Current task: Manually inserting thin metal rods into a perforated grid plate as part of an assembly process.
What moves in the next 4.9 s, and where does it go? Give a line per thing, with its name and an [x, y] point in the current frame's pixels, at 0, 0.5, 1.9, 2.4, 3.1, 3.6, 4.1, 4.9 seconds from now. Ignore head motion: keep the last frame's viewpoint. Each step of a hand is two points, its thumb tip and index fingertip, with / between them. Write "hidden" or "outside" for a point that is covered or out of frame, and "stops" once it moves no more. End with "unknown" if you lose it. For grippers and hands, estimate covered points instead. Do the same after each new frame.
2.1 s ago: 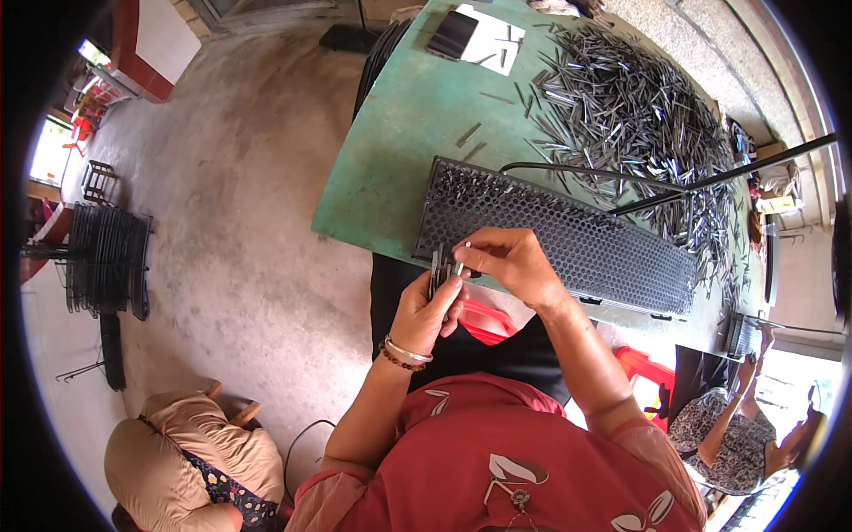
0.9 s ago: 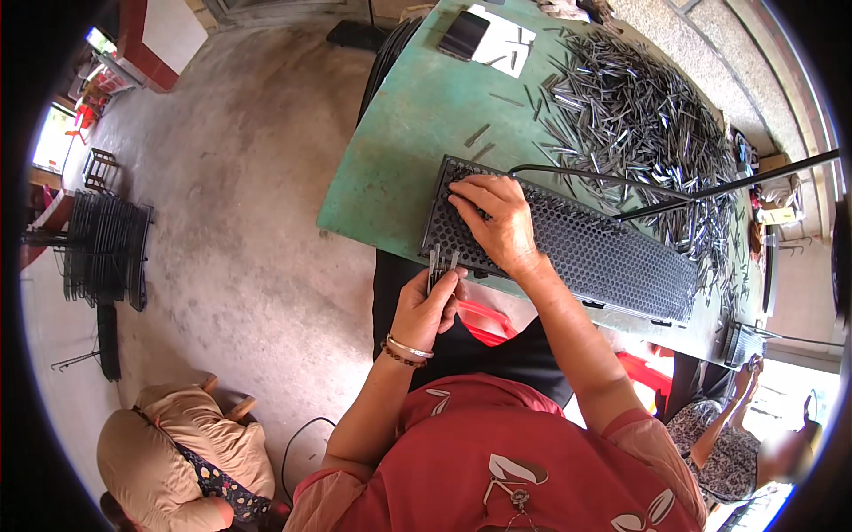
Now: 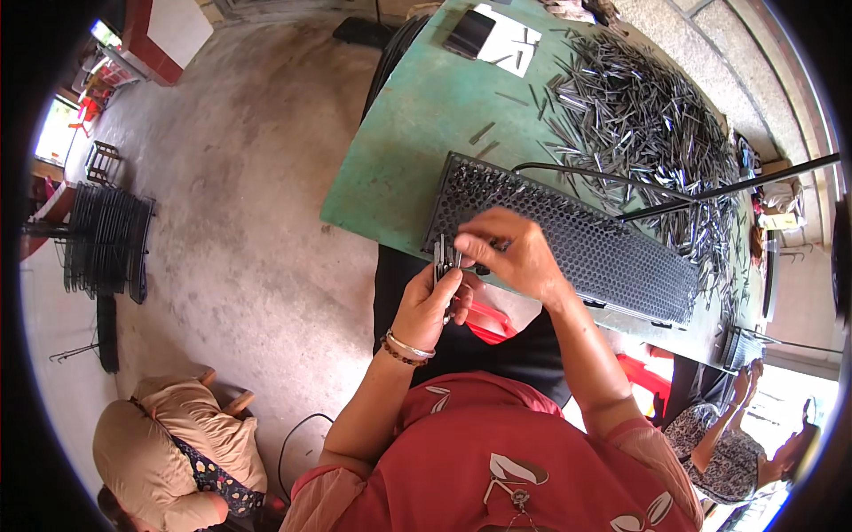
bundle of thin metal rods: [445, 259] [437, 259] [438, 263] [447, 267] [453, 268] [404, 253] [395, 246] [407, 243]
left hand: [455, 270]/[472, 266] [448, 266]/[462, 265] [448, 271]/[463, 270] [454, 271]/[473, 268] [463, 287]/[476, 273] [419, 256]/[432, 247] [413, 247]/[422, 236] [423, 237]/[429, 241]
right hand: [466, 239]/[469, 232] [490, 196]/[490, 186] [482, 201]/[484, 173] [483, 216]/[483, 199] [469, 234]/[467, 235] [474, 179]/[476, 184] [463, 174]/[467, 179] [458, 199]/[459, 204]

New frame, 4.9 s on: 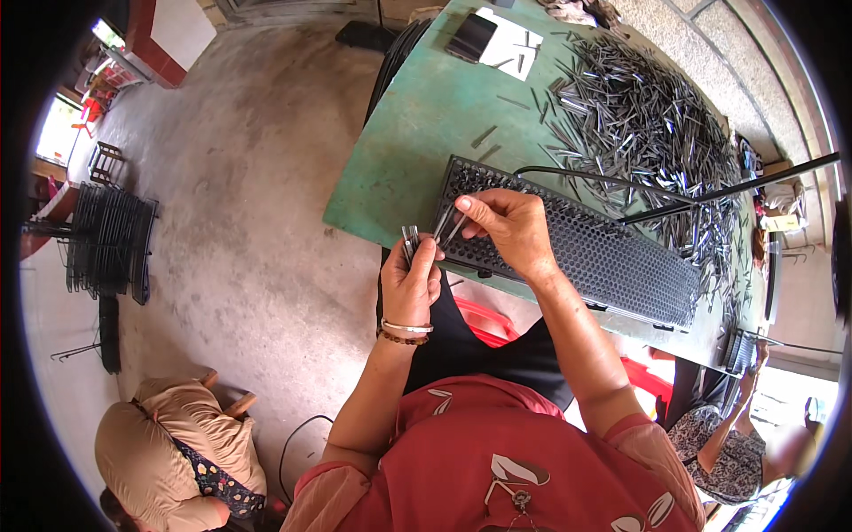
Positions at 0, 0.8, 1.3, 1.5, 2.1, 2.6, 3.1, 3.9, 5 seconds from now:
bundle of thin metal rods: [410, 246] [395, 252] [412, 256] [418, 257] [425, 263] [437, 269] [451, 271] stops
left hand: [426, 240]/[432, 244] [410, 245]/[416, 252] [426, 254]/[431, 255] [431, 255]/[436, 257] [442, 267]/[451, 260] [445, 279]/[460, 262] [457, 285]/[473, 263] stops
right hand: [461, 202]/[462, 207] [453, 193]/[457, 183] [451, 224]/[447, 217] [459, 235]/[457, 228] [477, 197]/[480, 186] [474, 204]/[478, 192] [468, 205]/[470, 189] [470, 206]/[467, 194] [466, 205]/[469, 200]

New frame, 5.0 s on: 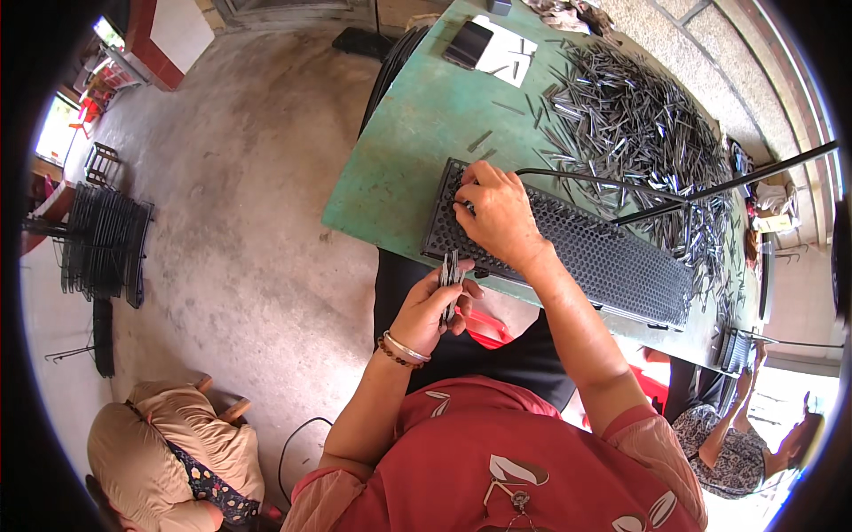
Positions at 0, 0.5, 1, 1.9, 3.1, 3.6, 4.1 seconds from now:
bundle of thin metal rods: [450, 275] [450, 279] [453, 276] [465, 267] stops
left hand: [457, 286]/[470, 267] [457, 283]/[470, 273] [457, 282]/[470, 272] [470, 275]/[483, 274] stops
right hand: [464, 207]/[466, 202] [471, 202]/[476, 196] [478, 209]/[479, 196] [519, 210]/[514, 203] [483, 259]/[479, 256] [513, 194]/[517, 182] [505, 197]/[509, 183]

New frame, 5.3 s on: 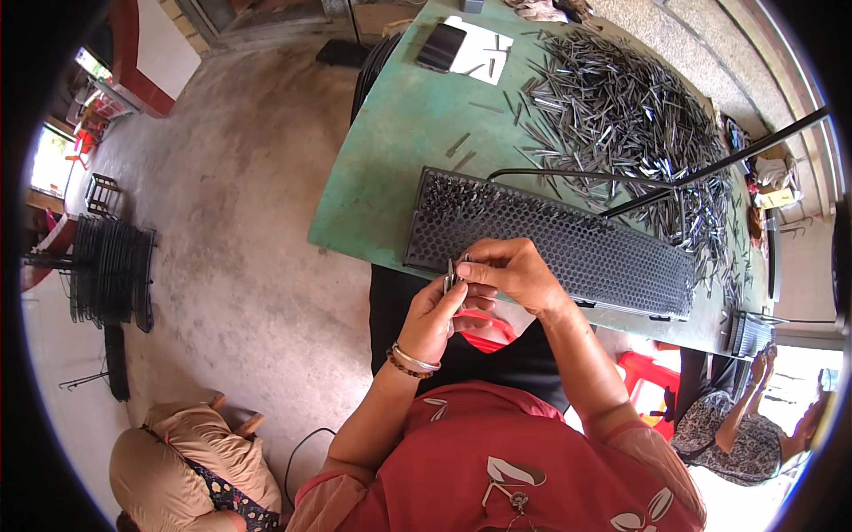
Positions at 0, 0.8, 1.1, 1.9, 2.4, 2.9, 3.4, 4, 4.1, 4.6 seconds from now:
right hand: [462, 268]/[463, 270] [477, 205]/[480, 190] [478, 208]/[483, 191] [482, 220]/[484, 207] [475, 269]/[472, 269] [517, 224]/[511, 222] [502, 226]/[495, 221] [519, 232]/[515, 223] [523, 211]/[524, 201] [493, 199]/[498, 185]

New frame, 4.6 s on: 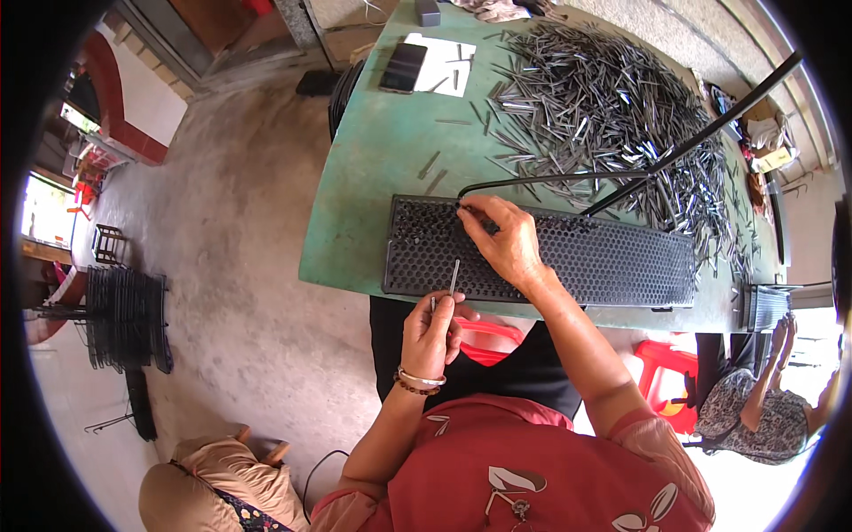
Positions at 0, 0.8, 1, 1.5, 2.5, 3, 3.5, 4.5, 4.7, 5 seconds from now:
bundle of thin metal rods: [434, 305] [436, 308] [441, 309] [467, 327] [458, 303] [464, 299] [464, 294] [467, 297] [460, 298] hidden
left hand: [446, 299]/[460, 300] [449, 301]/[463, 302] [454, 303]/[469, 303] [466, 327]/[488, 306] [457, 304]/[471, 291] [457, 303]/[477, 293] [462, 299]/[473, 286] [472, 310]/[468, 291] [466, 303]/[462, 282] [464, 304]/[475, 284]
right hand: [465, 216]/[468, 202] [473, 227]/[474, 208] [467, 273]/[461, 258] [488, 208]/[490, 192] [488, 333]/[477, 317] [493, 349]/[473, 336] [523, 286]/[518, 278] [507, 249]/[501, 232] [496, 319]/[474, 304] [493, 322]/[481, 301]

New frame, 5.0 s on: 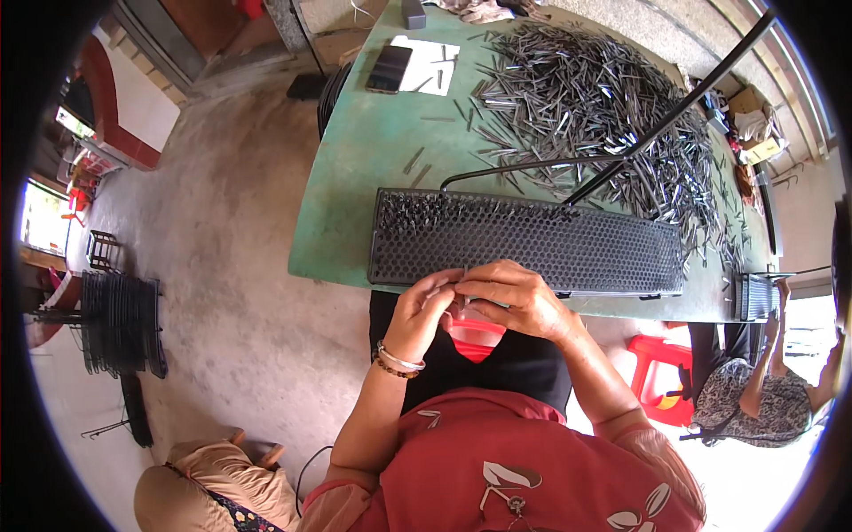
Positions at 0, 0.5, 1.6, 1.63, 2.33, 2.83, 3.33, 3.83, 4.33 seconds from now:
left hand: [447, 291]/[458, 272] [421, 275]/[421, 254] [375, 230]/[364, 205] [374, 225]/[365, 202] [361, 166]/[348, 148] [415, 185]/[401, 154] [531, 145]/[537, 126] [592, 189]/[608, 143] [586, 164]/[594, 149]
right hand: [476, 308]/[462, 286] [484, 245]/[485, 222] [568, 246]/[569, 230] [568, 248]/[570, 232] [572, 253]/[575, 241] [570, 253]/[573, 243] [562, 255]/[569, 244] [550, 267]/[558, 250] [549, 264]/[557, 248]

